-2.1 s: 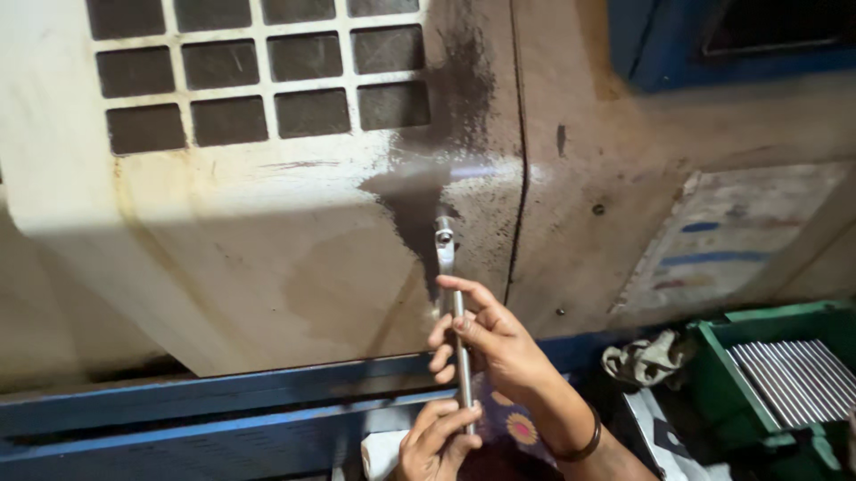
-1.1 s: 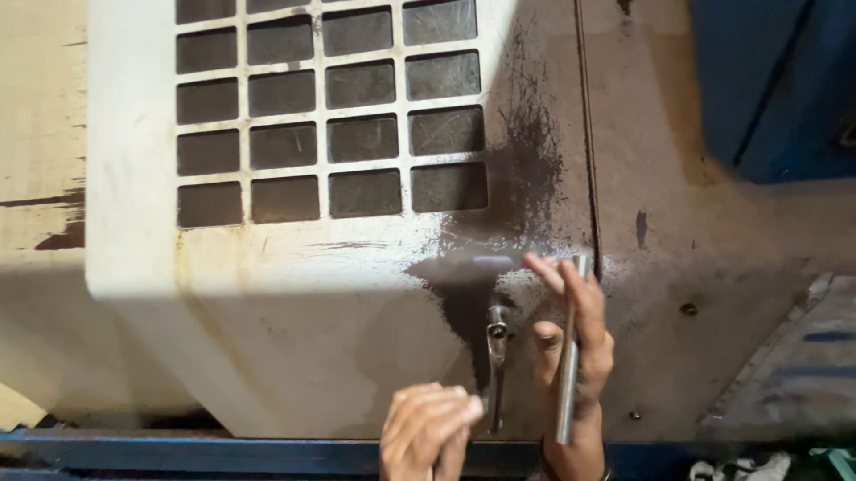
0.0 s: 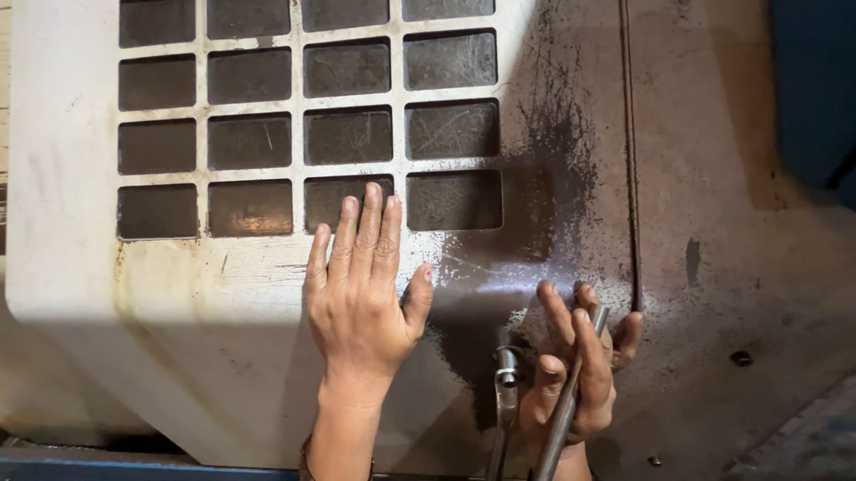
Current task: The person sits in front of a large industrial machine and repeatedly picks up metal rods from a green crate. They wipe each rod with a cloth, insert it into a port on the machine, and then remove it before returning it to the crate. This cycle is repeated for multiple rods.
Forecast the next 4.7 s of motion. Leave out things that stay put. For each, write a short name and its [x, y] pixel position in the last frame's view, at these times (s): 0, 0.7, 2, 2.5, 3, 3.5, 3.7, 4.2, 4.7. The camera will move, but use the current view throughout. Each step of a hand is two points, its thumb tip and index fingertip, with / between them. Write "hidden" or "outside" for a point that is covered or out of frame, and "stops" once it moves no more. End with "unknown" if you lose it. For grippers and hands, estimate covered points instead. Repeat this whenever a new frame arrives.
left hand: [424, 260]/[394, 197] [425, 258]/[392, 199] [427, 266]/[396, 223] [465, 238]/[400, 169] [489, 235]/[401, 158] [449, 233]/[404, 179] [440, 242]/[404, 192] [430, 251]/[407, 222] [472, 265]/[463, 226]
right hand: [550, 356]/[572, 310] [553, 359]/[568, 311] [562, 354]/[570, 313] stops

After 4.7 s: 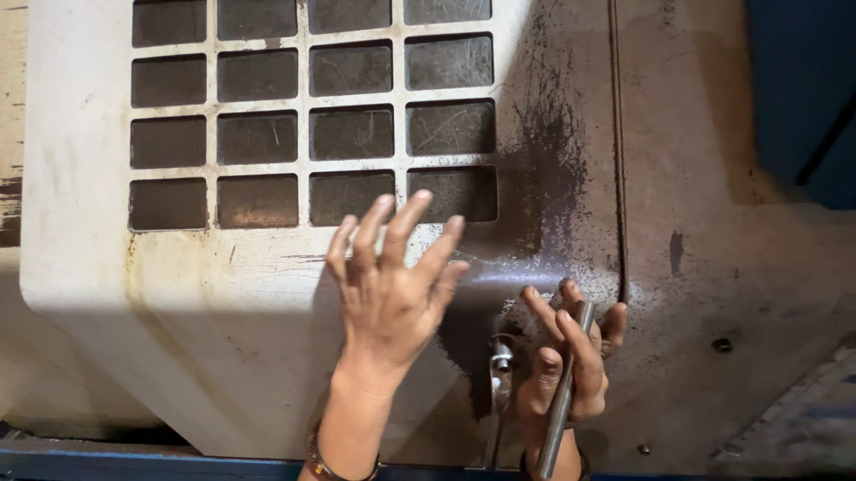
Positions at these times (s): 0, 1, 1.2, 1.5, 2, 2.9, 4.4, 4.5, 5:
steel rod: [566, 389] [568, 390] [570, 391] [571, 391] [570, 392] [567, 390] [651, 408] stops
left hand: [469, 259]/[460, 222] [533, 266]/[499, 158] [531, 257]/[482, 153] [499, 233]/[424, 155] [491, 225]/[400, 155] [463, 260]/[399, 204] [496, 407]/[495, 391] [498, 405]/[497, 385] [498, 409]/[492, 391]
right hand: [556, 349]/[555, 310] [564, 352]/[561, 315] [565, 354]/[563, 313] [566, 351]/[564, 313] [561, 350]/[562, 313] [557, 350]/[556, 312] [649, 389]/[566, 310] [633, 382]/[554, 329] [615, 380]/[560, 366]

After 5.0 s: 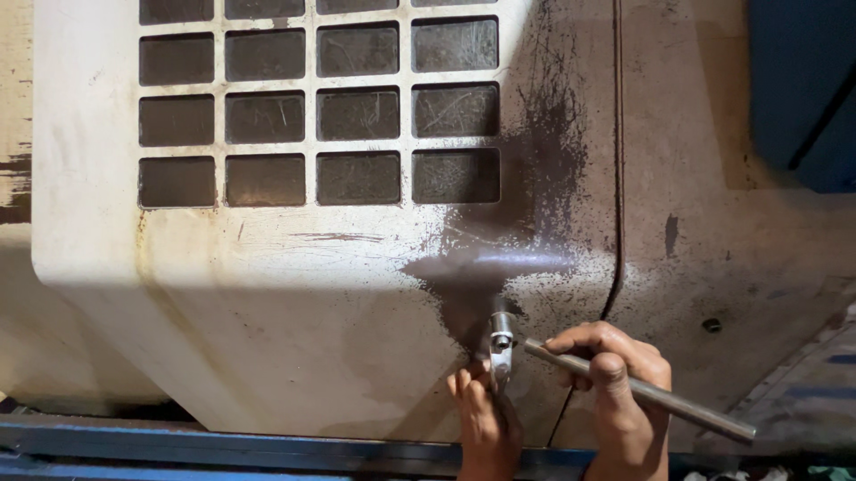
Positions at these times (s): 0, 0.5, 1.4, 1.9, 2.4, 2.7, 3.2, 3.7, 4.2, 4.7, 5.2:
steel rod: [639, 389] [598, 377] [607, 369] [600, 363] [602, 371] [614, 371] [592, 362] [596, 365] [614, 373] [613, 368] [673, 382]
left hand: [496, 392]/[490, 374] [494, 392]/[493, 372] [494, 391]/[489, 384] [496, 394]/[494, 388] [495, 396]/[497, 377] [493, 394]/[489, 380] [495, 392]/[494, 381] [494, 394]/[491, 382] [492, 394]/[484, 382] [485, 385]/[481, 352] [482, 394]/[474, 349]
right hand: [609, 358]/[557, 347] [562, 344]/[525, 345] [566, 327]/[535, 321] [555, 324]/[527, 322] [558, 335]/[526, 335] [572, 333]/[540, 319] [541, 322]/[521, 316] [546, 325]/[526, 321] [563, 328]/[538, 322] [572, 325]/[550, 304] [681, 349]/[632, 314]

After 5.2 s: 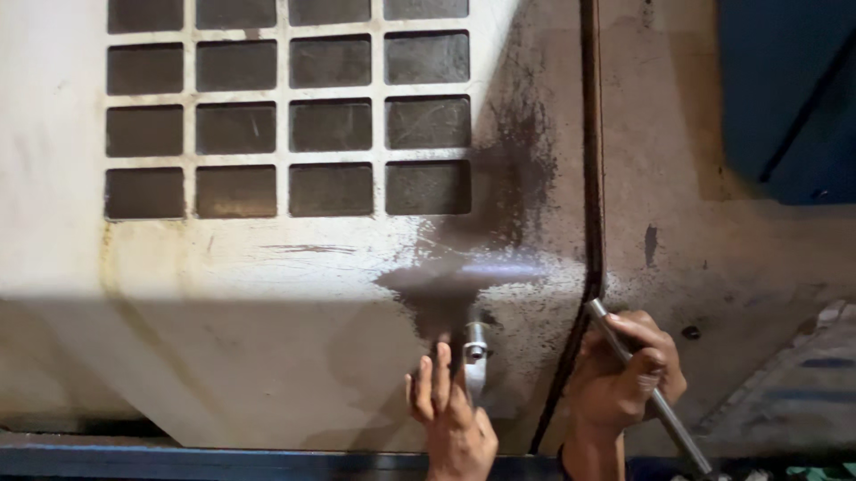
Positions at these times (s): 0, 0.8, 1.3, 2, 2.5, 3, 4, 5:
white sliding machine door with grid window: [284, 230] [80, 232] outside outside outside outside outside outside
steel rod: [651, 391] [630, 404] [422, 360] [357, 233] [377, 210] [368, 213] [332, 210] [330, 209]
steel rod: hidden hidden [334, 209] [343, 210] [373, 239] [358, 240] [338, 226] [338, 226]
left hand: [466, 404]/[457, 359] [285, 393]/[283, 386] [211, 393]/[206, 386] [176, 404]/[170, 397] [179, 405]/[176, 399] [180, 406]/[175, 402] [183, 399]/[180, 397] [176, 400]/[174, 397]
right hand: [658, 359]/[612, 323] [633, 401]/[526, 349] [409, 304]/[393, 302] [353, 202]/[345, 197] [433, 192]/[401, 198] [413, 192]/[385, 207] [314, 217]/[363, 208] [308, 221]/[356, 211]

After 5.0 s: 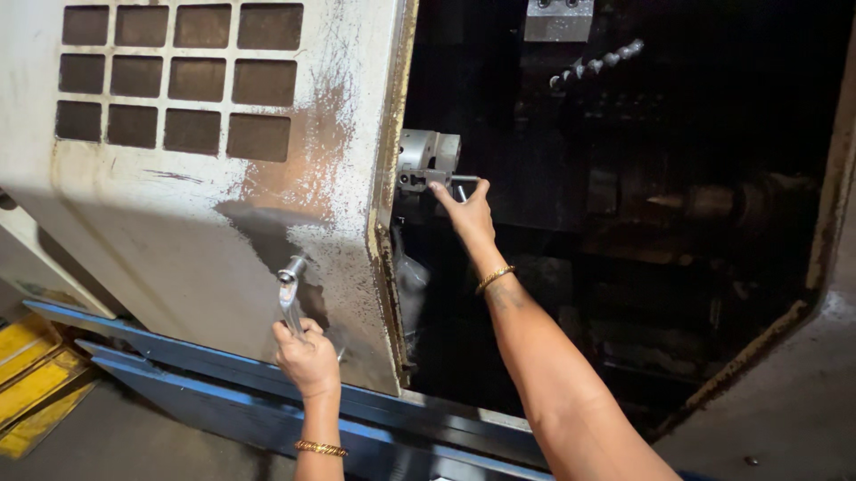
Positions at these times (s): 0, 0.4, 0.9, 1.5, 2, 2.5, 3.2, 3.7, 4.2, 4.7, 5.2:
white sliding machine door with grid window: [159, 162] [154, 161] [154, 160] [162, 159] [196, 158] [258, 172] [314, 161] [417, 173] [439, 174] [429, 176] [429, 176]
steel rod: [463, 195] [460, 194] [455, 193] [483, 220] [666, 333] outside outside outside outside outside outside
left hand: [302, 330]/[301, 327] [299, 330]/[298, 325] [297, 328]/[296, 323] [298, 312]/[295, 309] [298, 298]/[286, 287] [332, 309]/[324, 307] [462, 341]/[466, 339] [561, 371]/[569, 374] [587, 383]/[593, 365] outside/[605, 466] outside
right hand: [432, 186]/[474, 182] [428, 186]/[473, 184] [425, 184]/[469, 185] [468, 215]/[467, 220] [626, 306]/[618, 315] outside outside [841, 319]/[848, 281] [803, 389]/[800, 346] outside outside

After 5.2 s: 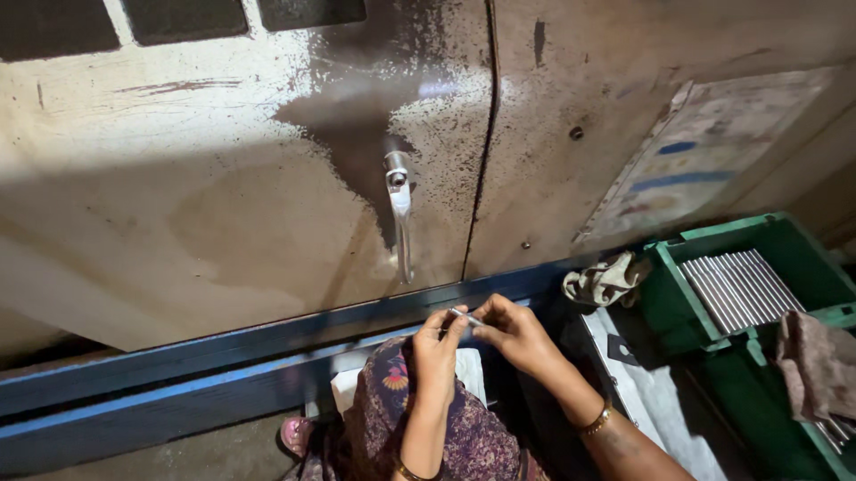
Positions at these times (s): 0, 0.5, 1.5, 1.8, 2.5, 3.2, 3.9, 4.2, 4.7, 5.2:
steel rod: [472, 321] [481, 329] [484, 318] [486, 324] [495, 328] [563, 299] [603, 307] [627, 340] [596, 336] [493, 313]
small black square gauge plate: [623, 350] [623, 350] [623, 350] [623, 350] [623, 350] [623, 350] [623, 350] [623, 350] [594, 345] [504, 319]
left hand: [465, 319]/[465, 310] [463, 320]/[463, 310] [474, 317]/[474, 306] [491, 330]/[486, 319] [497, 335]/[495, 321] [493, 329]/[491, 316] [514, 329]/[514, 329] [521, 329]/[522, 335] [518, 326]/[520, 331] [475, 310]/[492, 310]
right hand: [475, 330]/[476, 321] [485, 318]/[479, 328] [482, 326]/[486, 315] [505, 332]/[505, 322] [514, 333]/[512, 322] [572, 313]/[565, 302] [589, 315]/[599, 308] [612, 357]/[628, 343] [590, 348]/[602, 344] [488, 329]/[501, 313]

